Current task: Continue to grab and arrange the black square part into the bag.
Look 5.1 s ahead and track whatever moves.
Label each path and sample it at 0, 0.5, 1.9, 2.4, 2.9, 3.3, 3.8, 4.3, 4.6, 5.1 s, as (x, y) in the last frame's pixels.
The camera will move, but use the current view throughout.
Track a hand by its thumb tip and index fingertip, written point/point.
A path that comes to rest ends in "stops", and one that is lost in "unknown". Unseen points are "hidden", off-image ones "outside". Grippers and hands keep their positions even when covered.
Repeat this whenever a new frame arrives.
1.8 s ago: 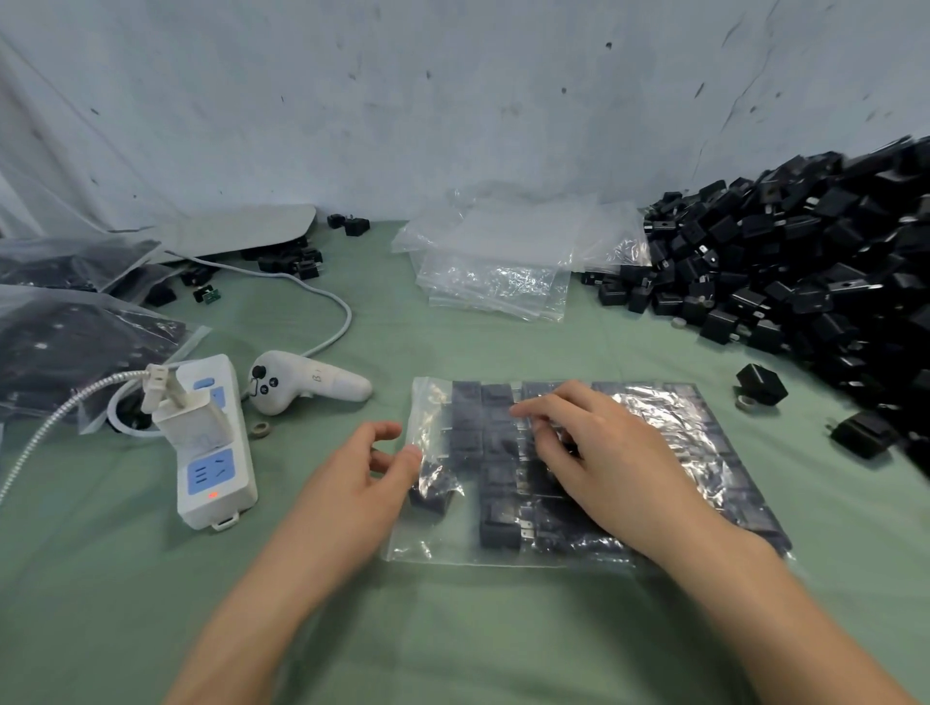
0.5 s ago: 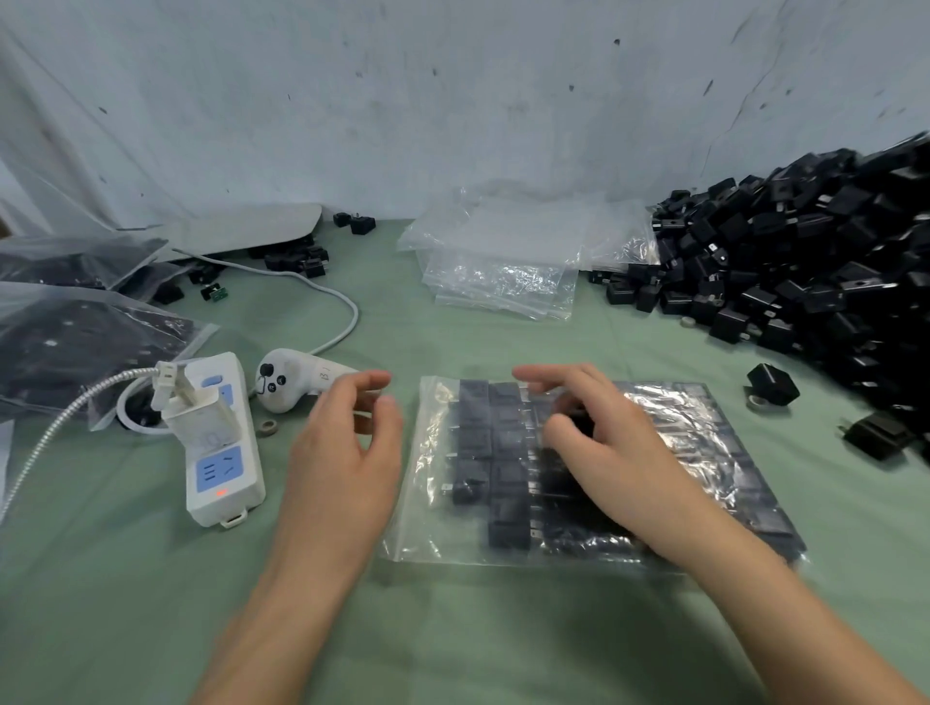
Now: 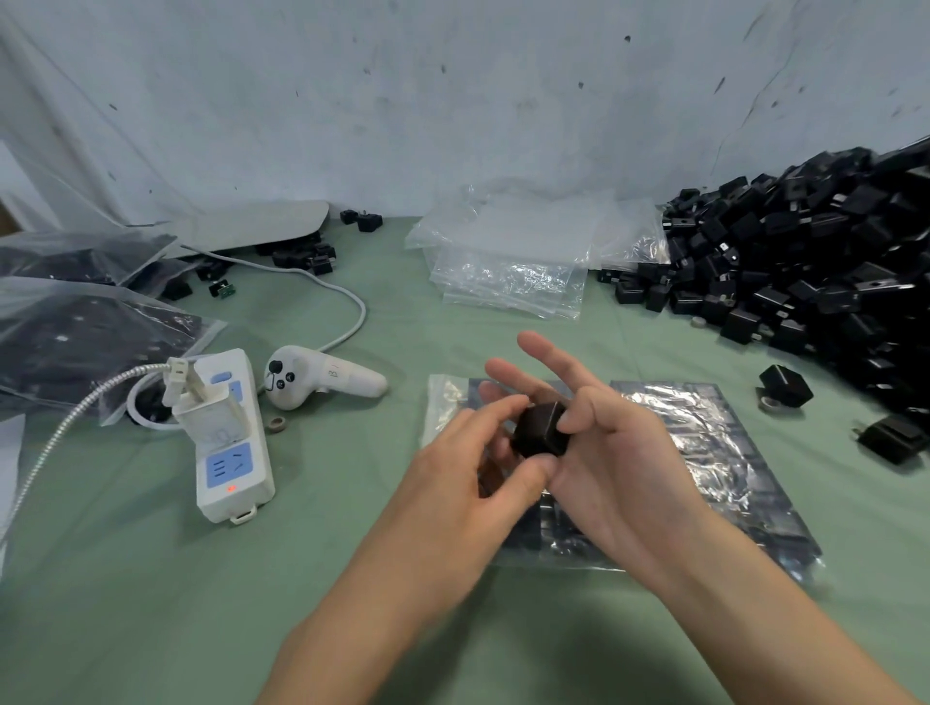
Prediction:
black square adapter: (541, 430) (479, 409) (424, 509) (437, 514) (469, 519) (478, 522) (477, 523) (477, 523) hidden hidden
left hand: (554, 460)/(550, 406) (487, 412)/(474, 386) (420, 455)/(427, 461) (441, 471)/(436, 496) (426, 473)/(434, 470) (424, 476)/(434, 469) (424, 454)/(414, 424) (411, 416)/(419, 391) (593, 433)/(571, 372) (601, 477)/(588, 405)
right hand: (559, 431)/(513, 342) (513, 400)/(475, 375) (545, 436)/(517, 422) (545, 438)/(515, 422) (544, 439)/(514, 424) (543, 441)/(512, 423) (547, 431)/(516, 410) (572, 416)/(577, 374) (602, 395)/(587, 362) (809, 408)/(862, 371)

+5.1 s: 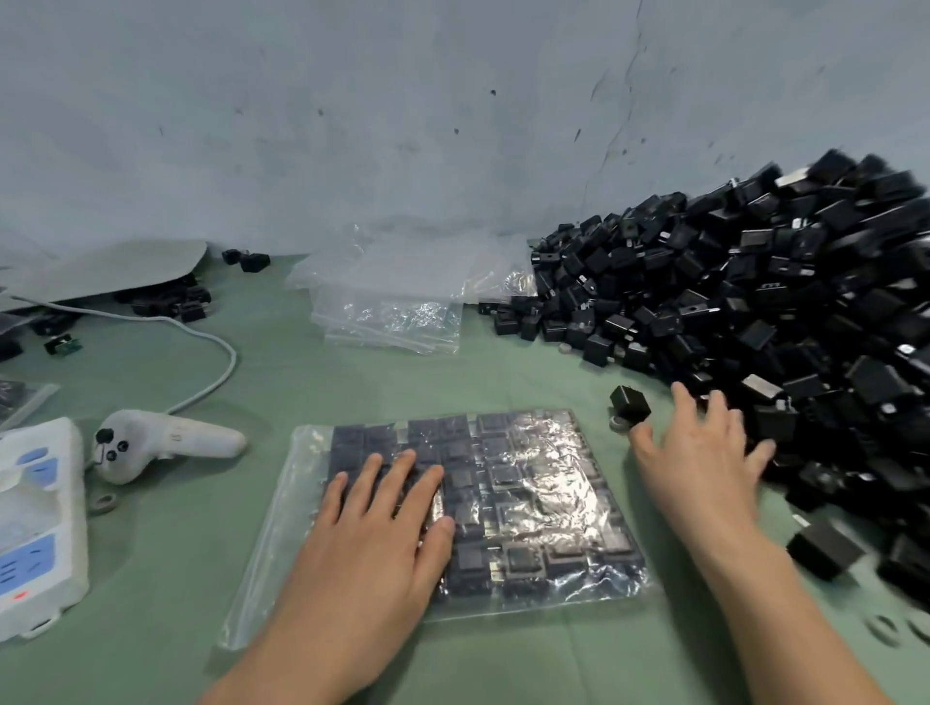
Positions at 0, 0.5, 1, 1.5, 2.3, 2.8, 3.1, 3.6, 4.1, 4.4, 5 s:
black square adapter: hidden hidden hidden hidden (622, 386) (622, 386) (622, 386) (622, 386) (622, 386) (628, 387) (625, 349)
black square adapter: (629, 404) (629, 404) (629, 404) (614, 421) (623, 422) (613, 384) (604, 353) (516, 379) hidden hidden hidden
black square adapter: hidden hidden hidden hidden hidden hidden (644, 422) (554, 446) hidden hidden hidden
left hand: (439, 523)/(444, 445) (440, 521)/(443, 446) (443, 518)/(440, 445) (442, 519)/(441, 445) (441, 519)/(439, 446) (442, 517)/(441, 447) (441, 518)/(439, 448) (431, 479)/(437, 420) (401, 467)/(413, 417) (376, 476)/(394, 431) (296, 450)/(312, 410)
right hand: (644, 424)/(685, 387) (683, 421)/(725, 384) (617, 414)/(653, 373) (592, 420)/(607, 410) (603, 423)/(625, 393) (626, 378)/(622, 385) (649, 345)/(624, 338) (566, 360)/(530, 351) (643, 360)/(638, 359) (619, 382)/(655, 383) (590, 329)/(595, 338)

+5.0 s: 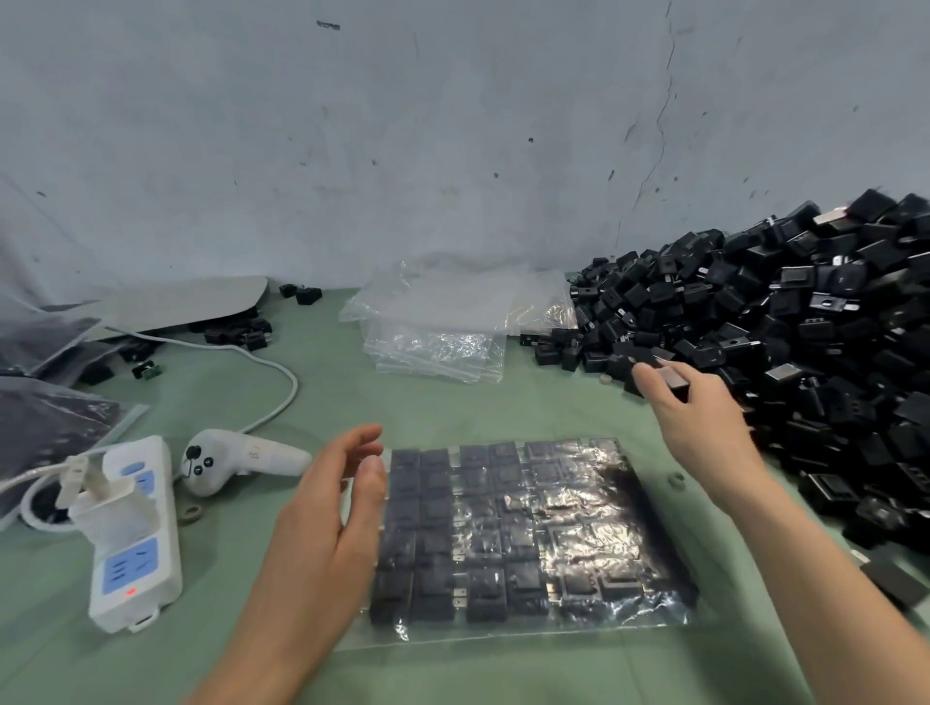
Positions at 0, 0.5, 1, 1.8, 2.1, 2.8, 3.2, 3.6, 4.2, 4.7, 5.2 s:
black square adapter: (670, 381) (493, 453) (476, 451) (306, 514) (310, 515) (317, 521) (321, 517) (328, 516) (367, 518) (372, 513) (393, 505)
black square adapter: hidden (537, 489) (514, 484) (586, 450) (580, 452) (577, 457) stops
left hand: (375, 468)/(386, 432) (472, 496)/(470, 482) (457, 471)/(455, 466) (291, 521)/(288, 527) (297, 513)/(294, 523) (295, 522)/(300, 517) (319, 534)/(317, 475) (322, 534)/(324, 471) (356, 545)/(358, 488) (353, 512)/(364, 503) (361, 501)/(371, 503)
right hand: (635, 362)/(639, 370) (498, 483)/(499, 441) (477, 479)/(493, 434) (553, 438)/(555, 425) (549, 442)/(552, 430) (545, 448)/(550, 434) (543, 451)/(550, 436) stops

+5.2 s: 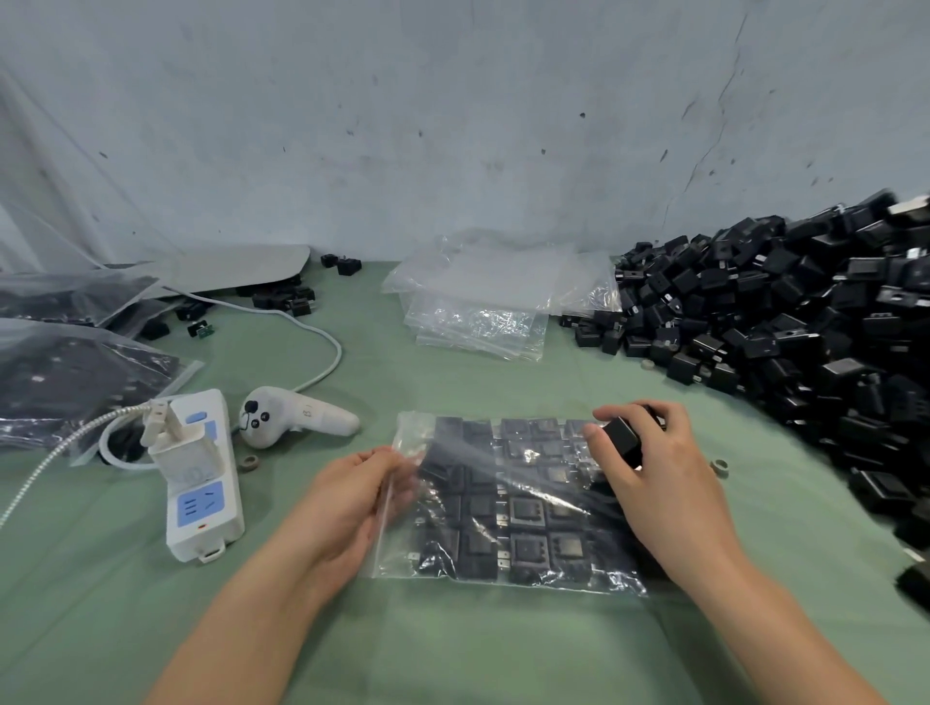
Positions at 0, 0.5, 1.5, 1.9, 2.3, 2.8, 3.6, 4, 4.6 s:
black square adapter: (439, 468) (462, 460) hidden hidden hidden hidden hidden hidden hidden
black square adapter: (622, 440) (627, 435) (579, 442) (552, 448) (527, 452) (354, 436) (408, 452) (434, 451) (442, 441)
black square adapter: hidden hidden hidden hidden (555, 415) (571, 420) (603, 423) stops
left hand: (409, 462)/(418, 464) (420, 453)/(428, 449) (436, 435)/(445, 435) (442, 402)/(449, 397) (553, 460)/(540, 434) (363, 438)/(356, 404) (393, 454)/(417, 438) (419, 440)/(426, 447) (423, 452)/(416, 443)
right hand: (592, 429)/(596, 419) (596, 423)/(598, 412) (541, 438)/(547, 423) (516, 455)/(525, 419) (509, 487)/(508, 416) (549, 431)/(536, 407) (603, 406)/(587, 391) stops

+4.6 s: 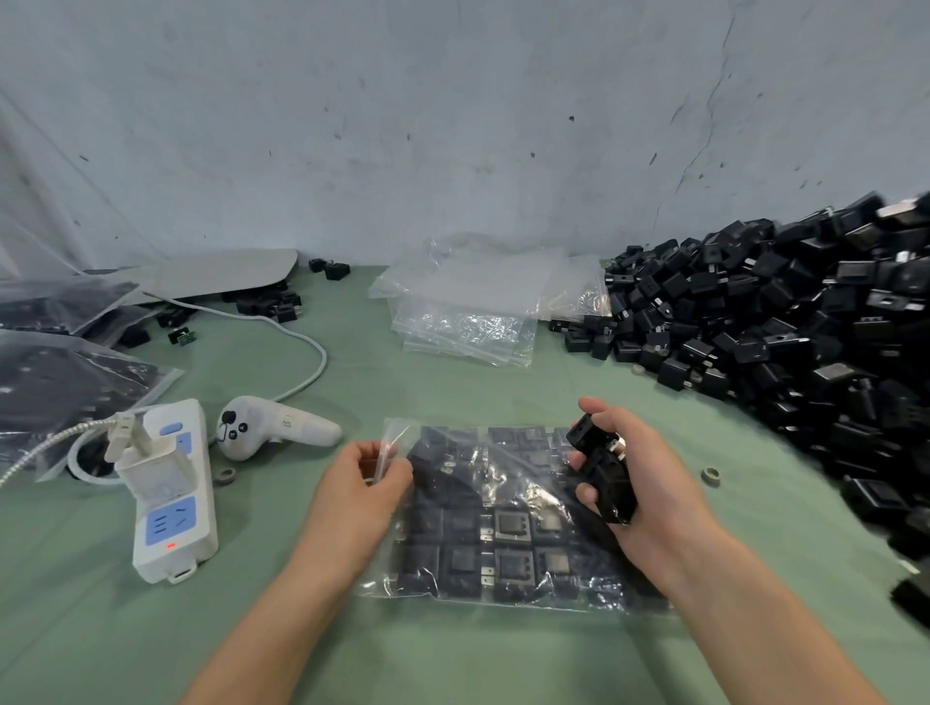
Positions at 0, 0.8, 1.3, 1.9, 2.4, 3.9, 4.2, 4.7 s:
black square adapter: (590, 435) (590, 435) (575, 418) (493, 432) (339, 455) (431, 471) (442, 466) hidden
black square adapter: (604, 468) (604, 469) (592, 460) (550, 451) (572, 441) (587, 439) (589, 437) (584, 444)
black square adapter: (616, 499) (617, 498) (610, 499) (557, 513) hidden (589, 501) (592, 501) (608, 473)
left hand: (406, 463)/(399, 455) (423, 460)/(410, 453) (383, 439)/(392, 439) (473, 429)/(480, 427) (354, 437)/(344, 432) (395, 441)/(408, 455) (399, 435)/(410, 447) (401, 436)/(410, 446)
right hand: (588, 421)/(572, 402) (588, 422)/(572, 403) (566, 430)/(564, 385) (497, 450)/(482, 399) (532, 422)/(519, 383) (550, 426)/(534, 397) (552, 424)/(535, 394) (582, 408)/(564, 390)

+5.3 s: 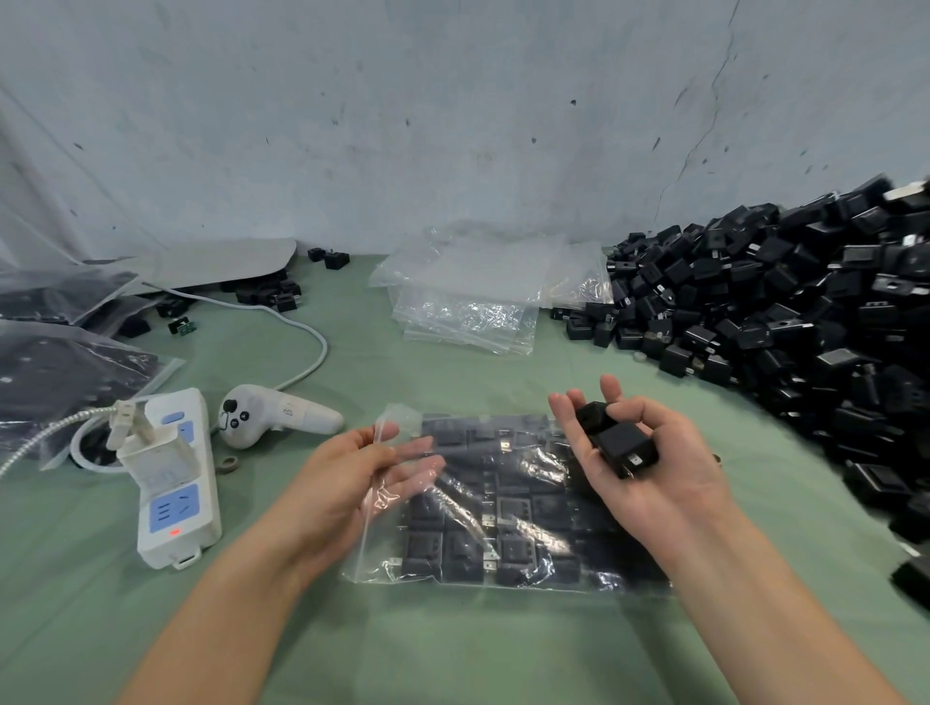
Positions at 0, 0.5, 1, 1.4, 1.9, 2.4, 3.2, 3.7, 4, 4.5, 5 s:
black square adapter: (594, 419) (593, 393) (567, 385) (551, 386) (474, 415) (320, 453) (415, 443) (423, 440) (427, 441) (439, 438) (445, 439)
black square adapter: (626, 448) (612, 461) (592, 471) (585, 476) (621, 462) (653, 450) hidden hidden hidden hidden hidden
left hand: (403, 453)/(405, 426) (404, 451)/(405, 431) (365, 435)/(376, 425) (329, 394)/(338, 383) (450, 405)/(473, 406) (324, 446)/(333, 444) (409, 445)/(412, 442) (409, 428)/(397, 433) (409, 437)/(395, 445) (393, 425)/(389, 435) (414, 433)/(404, 436)
right hand: (598, 406)/(591, 371) (606, 372)/(567, 385) (582, 379)/(544, 383) (558, 385)/(541, 367) (488, 430)/(467, 388) (649, 399)/(624, 387) (498, 459)/(507, 419) (502, 459)/(503, 414) (499, 457)/(493, 417) (490, 455)/(486, 421) (490, 449)/(484, 425)

